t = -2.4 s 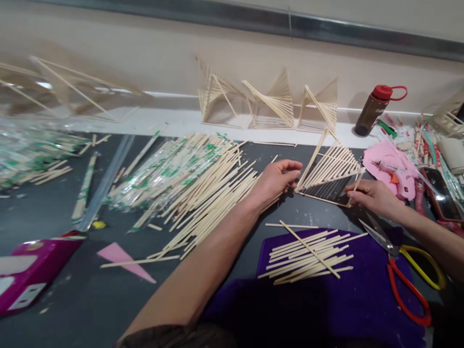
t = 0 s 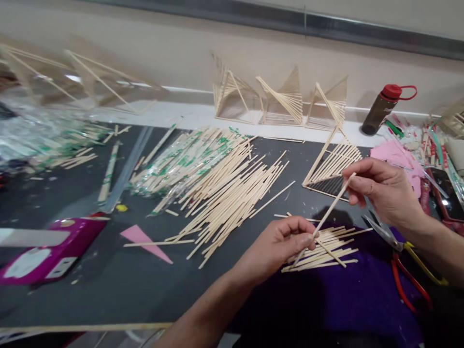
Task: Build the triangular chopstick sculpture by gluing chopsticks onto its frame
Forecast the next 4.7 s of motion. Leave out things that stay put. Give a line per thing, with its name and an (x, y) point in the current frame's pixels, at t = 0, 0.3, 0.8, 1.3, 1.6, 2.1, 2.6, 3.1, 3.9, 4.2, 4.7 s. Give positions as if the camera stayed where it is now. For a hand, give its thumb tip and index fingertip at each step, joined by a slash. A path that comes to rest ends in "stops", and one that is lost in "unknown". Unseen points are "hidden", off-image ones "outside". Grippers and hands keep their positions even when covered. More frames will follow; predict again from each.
bare wooden chopstick: (326, 217) (343, 192) (335, 148) (330, 151) (328, 155) (328, 156) (328, 157) (328, 157) (324, 157) stops
left hand: (315, 237)/(313, 240) (317, 227)/(314, 229) (308, 172)/(306, 171) (308, 168)/(310, 165) (310, 171)/(313, 167) (311, 176)/(314, 168) (310, 178)/(314, 169) (310, 179)/(314, 171) stops
right hand: (348, 180)/(341, 176) (375, 142)/(374, 142) (365, 105)/(369, 108) (351, 117)/(353, 118) (345, 121)/(349, 122) (344, 122)/(348, 124) (343, 123)/(347, 124) (342, 126)/(347, 127) (341, 126)/(340, 128) stops

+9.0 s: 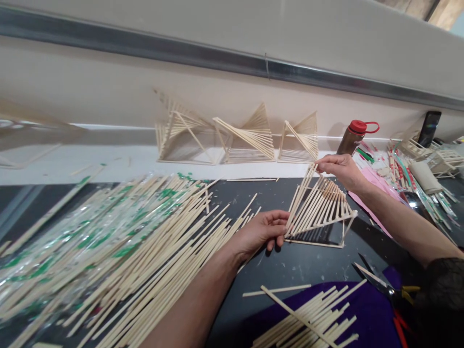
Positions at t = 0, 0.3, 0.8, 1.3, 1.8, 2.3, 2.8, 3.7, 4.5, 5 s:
bare wooden chopstick: (301, 200) (301, 200) (300, 199) (300, 200) (315, 193) (318, 244) (311, 317) outside (308, 275) (296, 237)
scissors with red and yellow handles: (392, 293) (392, 293) (392, 293) (392, 293) (392, 293) (392, 293) (392, 293) (397, 284) (345, 251) (328, 242)
left hand: (292, 231)/(292, 221) (291, 231)/(292, 221) (291, 231)/(293, 221) (292, 232)/(293, 221) (291, 222)/(291, 214) (290, 216)/(290, 207) (335, 273)/(328, 268) (350, 309)/(349, 306) (311, 268)/(308, 269) (296, 242)/(299, 237)
right hand: (318, 168)/(315, 168) (315, 169)/(314, 169) (314, 169)/(314, 167) (315, 169)/(315, 169) (341, 160)/(339, 160) (351, 194)/(347, 194) (343, 280)/(332, 283) (431, 304)/(425, 298) (355, 322)/(344, 253) (342, 300)/(330, 246)

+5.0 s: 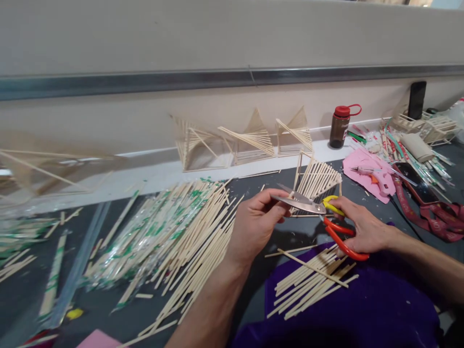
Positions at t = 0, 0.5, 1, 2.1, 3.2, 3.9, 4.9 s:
bare wooden chopstick: (289, 200) (293, 203) (299, 204) (306, 206) (308, 204) (306, 204) (311, 205)
scissors with red and yellow handles: (323, 210) (321, 211) (327, 211) (332, 213) (336, 209) stops
left hand: (289, 203)/(291, 200) (292, 208)/(293, 205) (299, 210)/(297, 206) (307, 210)/(309, 235) (304, 209)/(307, 220) (305, 209)/(306, 210) (310, 210)/(313, 215)
right hand: (336, 247)/(324, 210) (323, 237)/(322, 213) (334, 225)/(337, 219) (337, 231)/(340, 220) (338, 228)/(342, 215) (340, 219)/(343, 217) (343, 222)/(347, 218)

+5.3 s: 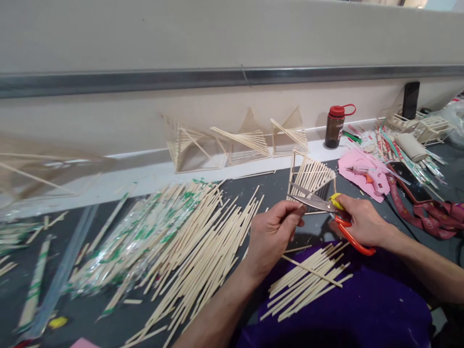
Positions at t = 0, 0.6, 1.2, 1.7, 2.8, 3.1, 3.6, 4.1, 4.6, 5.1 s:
bare wooden chopstick: (304, 206) (300, 203) (300, 203) (305, 209) (308, 210) (306, 211) (309, 215) (311, 214) stops
left hand: (301, 210)/(304, 215) (301, 208)/(307, 211) (299, 205)/(304, 210) (306, 212)/(314, 217) (306, 213)/(309, 219) (308, 214)/(307, 218) (309, 216)/(311, 228) (312, 216)/(312, 220) (311, 214)/(312, 230) (312, 217)/(314, 224)
right hand: (335, 222)/(338, 216) (337, 217)/(341, 214) (333, 219)/(342, 213) (340, 222)/(345, 218) (338, 223)/(341, 218) (338, 223)/(340, 217) (337, 234)/(341, 217) (340, 226)/(340, 219) (337, 235)/(342, 218) (342, 227)/(341, 220)

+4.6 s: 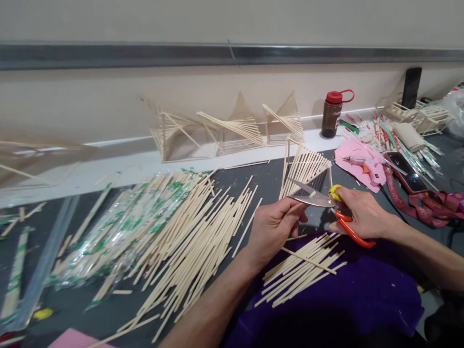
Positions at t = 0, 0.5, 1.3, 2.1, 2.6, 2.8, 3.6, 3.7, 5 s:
bare wooden chopstick: (304, 205) (306, 203) (306, 205) (305, 207) (308, 209) (302, 208) (308, 207) (308, 208) (256, 200)
scissors with red and yellow handles: (331, 201) (331, 202) (330, 204) (330, 203) (331, 205) (331, 205) (331, 205) (332, 206) (368, 230)
left hand: (305, 204)/(306, 220) (305, 207)/(308, 214) (304, 206)/(306, 221) (304, 205)/(307, 222) (306, 208)/(309, 223) (309, 209)/(309, 211) (306, 207)/(310, 219) (308, 208)/(312, 215) (248, 169)/(253, 167)
right hand: (331, 225)/(337, 208) (336, 217)/(336, 211) (336, 218)/(337, 212) (332, 225)/(336, 208) (336, 219)/(336, 212) (335, 218)/(336, 211) (335, 222)/(337, 214) (337, 219)/(339, 213) (382, 241)/(380, 231)

